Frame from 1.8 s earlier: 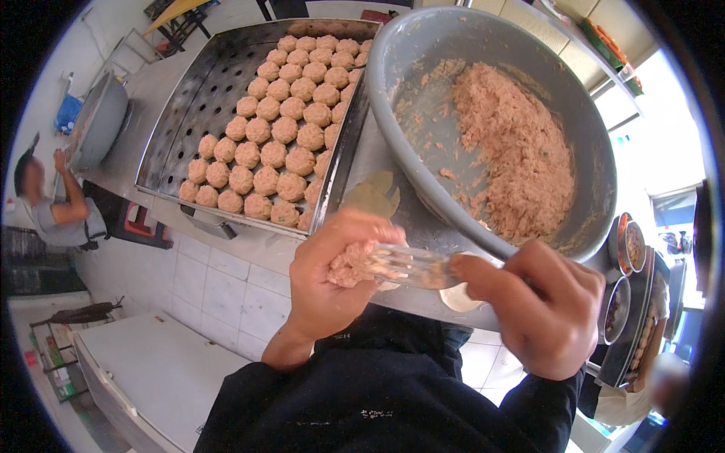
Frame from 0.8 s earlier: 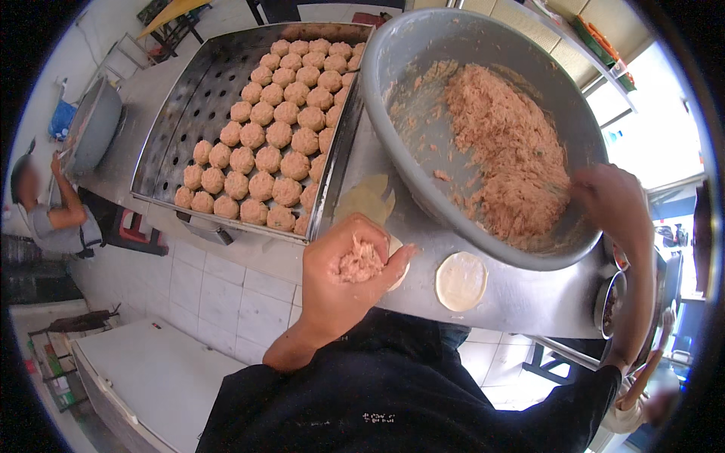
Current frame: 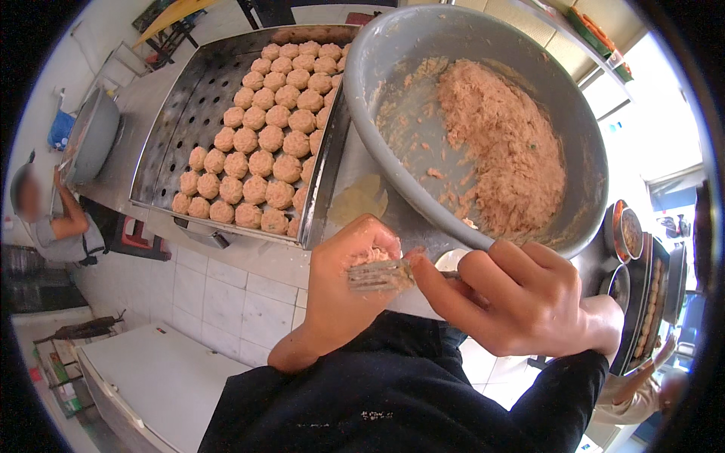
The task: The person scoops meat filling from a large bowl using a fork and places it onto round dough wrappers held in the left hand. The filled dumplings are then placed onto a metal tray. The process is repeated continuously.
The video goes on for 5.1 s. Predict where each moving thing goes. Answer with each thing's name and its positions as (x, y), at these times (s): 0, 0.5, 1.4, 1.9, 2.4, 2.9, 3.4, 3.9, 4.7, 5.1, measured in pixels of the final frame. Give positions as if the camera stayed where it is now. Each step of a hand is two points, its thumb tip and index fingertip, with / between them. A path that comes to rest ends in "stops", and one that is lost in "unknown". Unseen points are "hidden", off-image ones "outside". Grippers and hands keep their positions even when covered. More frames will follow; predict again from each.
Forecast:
metal fork: (408, 273) (434, 275) (417, 261) (431, 267) (415, 276) (425, 278) (547, 190) hidden hidden (541, 187)
meat dumpling in round wrapper: (368, 265) (355, 252) (365, 259) (351, 247) (350, 279) (348, 278) (353, 272) (304, 206) (213, 136) (205, 136)
left hand: (409, 266)/(391, 253) (403, 255)/(374, 230) (407, 260)/(385, 250) (395, 253)/(368, 230) (400, 274)/(382, 255) (396, 264)/(390, 243) (401, 273)/(373, 236) (337, 293)/(259, 204) (393, 303)/(396, 283) (383, 291)/(390, 269)
right hand: (473, 284)/(450, 265) (474, 283)/(455, 252) (466, 282)/(440, 256) (464, 278)/(455, 249) (448, 291)/(432, 264) (466, 293)/(446, 263) (562, 168)/(548, 153) (335, 239)/(290, 222) (221, 133)/(209, 137) (227, 126)/(194, 128)

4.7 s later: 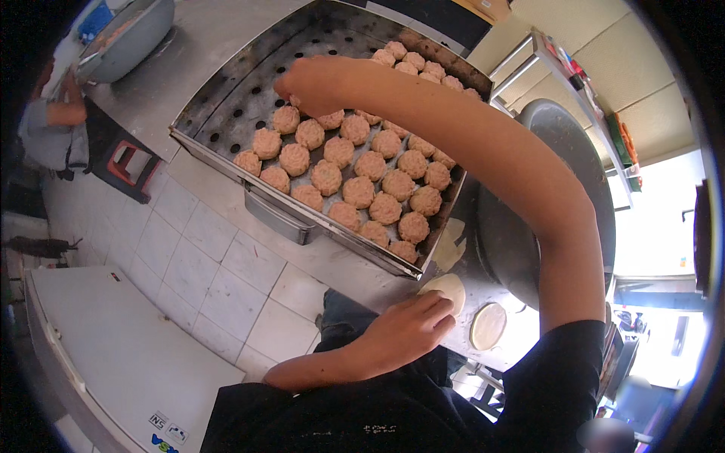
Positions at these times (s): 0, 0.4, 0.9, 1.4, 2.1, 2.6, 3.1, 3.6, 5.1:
metal fork: hidden (555, 267) (555, 267) (545, 203) hidden hidden (537, 217) (537, 200) (549, 258)
meat dumpling in round wrapper: hidden hidden (444, 297) (434, 296) (434, 297) (426, 279) (437, 299) (439, 301) (494, 276)
left hand: (433, 334)/(443, 318) (432, 322)/(448, 306) (439, 300)/(445, 288) (420, 292)/(435, 276) (420, 293)/(441, 282) (422, 287)/(439, 270) (444, 309)/(443, 291) (442, 314)/(439, 296) (489, 316)/(497, 235)
right hand: (307, 102)/(287, 97) (329, 100)/(286, 81) (586, 247)/(588, 233) (574, 225)/(575, 219) (554, 189)/(551, 190) (547, 199)/(547, 200) (552, 229)/(553, 233) (525, 245)/(524, 243) (586, 279)/(589, 273)

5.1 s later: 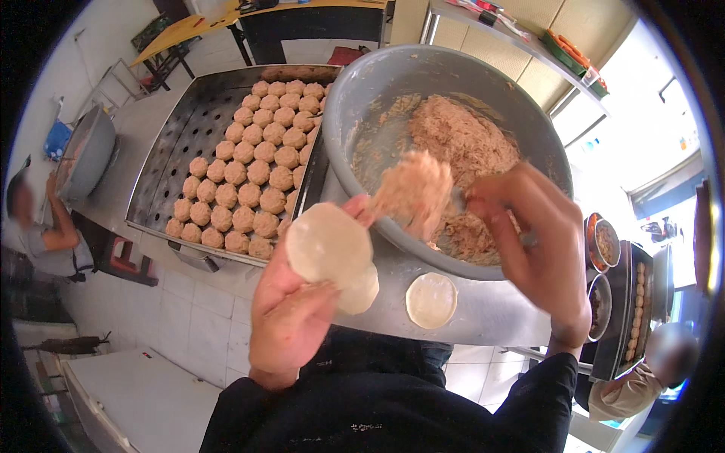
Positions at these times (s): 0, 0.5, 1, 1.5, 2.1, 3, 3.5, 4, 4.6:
metal fork: (455, 199) (443, 231) (398, 274) (379, 274) (383, 278) (373, 290) (388, 304) (379, 270) (422, 270)
meat dumpling in round wrapper: (328, 243) (316, 243) (345, 273) (340, 287) (319, 271) (314, 289) (326, 280) (336, 277) (349, 281)
left hand: (332, 285)/(325, 204) (340, 292)/(325, 198) (368, 316)/(306, 210) (370, 300)/(348, 255) (347, 283)/(331, 233) (361, 285)/(354, 241) (369, 273)/(349, 266) (372, 265)/(354, 259) (386, 280)/(368, 272)
right hand: (486, 201)/(483, 192) (470, 274)/(457, 233) (435, 292)/(417, 272) (432, 287)/(418, 274) (428, 299)/(409, 277) (414, 293)/(406, 280) (420, 306)/(409, 290) (438, 282)/(419, 264) (475, 270)/(471, 264)

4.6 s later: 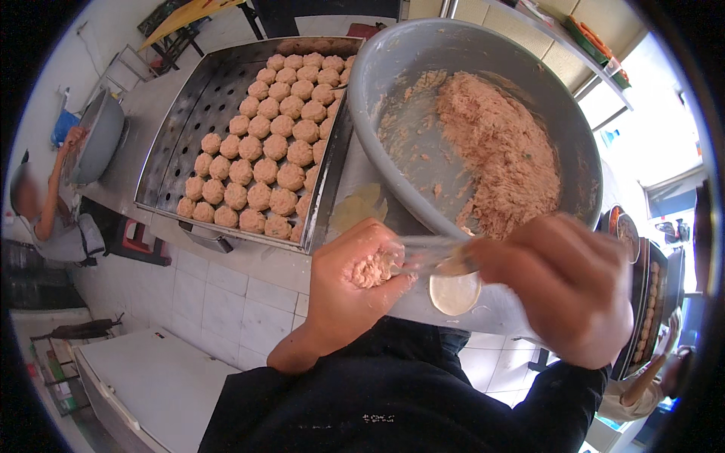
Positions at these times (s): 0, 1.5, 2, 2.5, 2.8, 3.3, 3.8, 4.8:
metal fork: (453, 259) (404, 273) (398, 269) (394, 282) (394, 272) (412, 272) hidden hidden
meat dumpling in round wrapper: (373, 268) (344, 284) (359, 279) (339, 286) (339, 279) (336, 279) (352, 251) (229, 137)
left hand: (412, 268)/(394, 259) (394, 274)/(372, 261) (402, 264)/(381, 256) (389, 268)/(370, 248) (385, 267)/(366, 250) (394, 266)/(367, 245) (414, 313)/(324, 177) (394, 290)/(398, 269)
right hand: (508, 263)/(505, 256) (435, 287)/(425, 263) (449, 275)/(430, 265) (428, 296)/(418, 269) (428, 288)/(417, 264) (460, 269)/(454, 255) (472, 221)/(451, 192) (241, 129)/(228, 126)

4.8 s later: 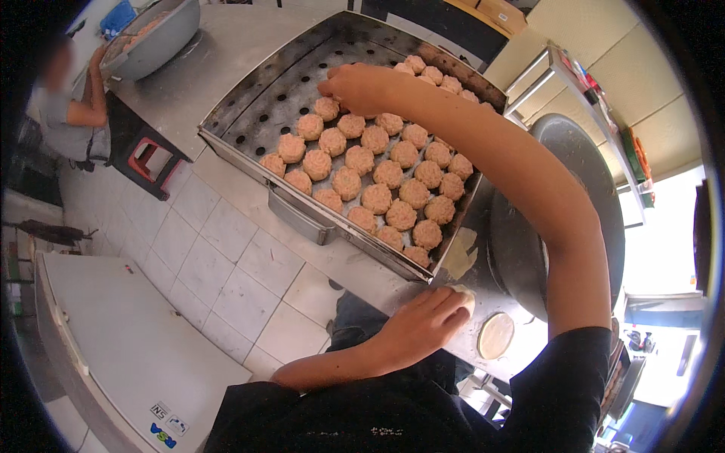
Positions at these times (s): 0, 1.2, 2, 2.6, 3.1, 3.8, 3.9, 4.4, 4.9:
metal fork: hidden (560, 278) (563, 218) (558, 167) (559, 182) (560, 209) (580, 229) (528, 309) (523, 326)
meat dumpling in round wrapper: (326, 108) (353, 97) stops
meat dumpling in round wrapper: (460, 299) (450, 319) (472, 298) (471, 297) (471, 296) (455, 278) (456, 267) (519, 314) (498, 296)
left hand: (451, 325)/(464, 309) (454, 318)/(466, 303) (470, 318)/(480, 274) (468, 317)/(477, 271) (466, 318)/(480, 267) (454, 305)/(465, 244) (457, 298)/(466, 229) (515, 355)/(539, 270) (492, 329)/(510, 254)
right hand: (346, 106)/(331, 96) (598, 286)/(597, 273) (561, 202)/(562, 197) (535, 204)/(535, 204) (521, 176)/(519, 167) (556, 209)/(557, 209) (581, 227)/(580, 222) (535, 333)/(544, 316) (538, 346)/(541, 328)

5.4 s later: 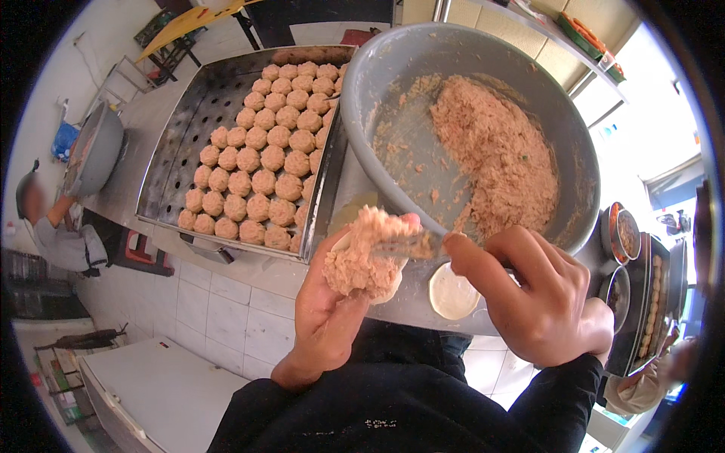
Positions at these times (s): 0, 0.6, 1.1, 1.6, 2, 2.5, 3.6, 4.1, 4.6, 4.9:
metal fork: (431, 245) (495, 228) (396, 257) (394, 301) (408, 271) (415, 273) (409, 272) (390, 267) (411, 275) (391, 275)
meat dumpling in round wrapper: (362, 266) (355, 251) (330, 250) (357, 306) (339, 275) (335, 283) (342, 260) (342, 281) (342, 280) (348, 289)
left hand: (378, 292)/(359, 214) (369, 284)/(350, 203) (358, 274)/(319, 210) (399, 326)/(387, 280) (384, 273)/(343, 236) (385, 274)/(358, 227) (390, 259)/(366, 253) (382, 270)/(365, 251) (387, 280)/(363, 261) (389, 269)/(367, 264)
right hand: (486, 265)/(464, 246) (546, 239)/(526, 226) (442, 289)/(420, 266) (442, 306)/(418, 288) (446, 292)/(421, 276) (442, 294)/(430, 265) (464, 279)/(433, 259) (444, 282)/(422, 258) (435, 292)/(420, 272) (449, 280)/(417, 268)

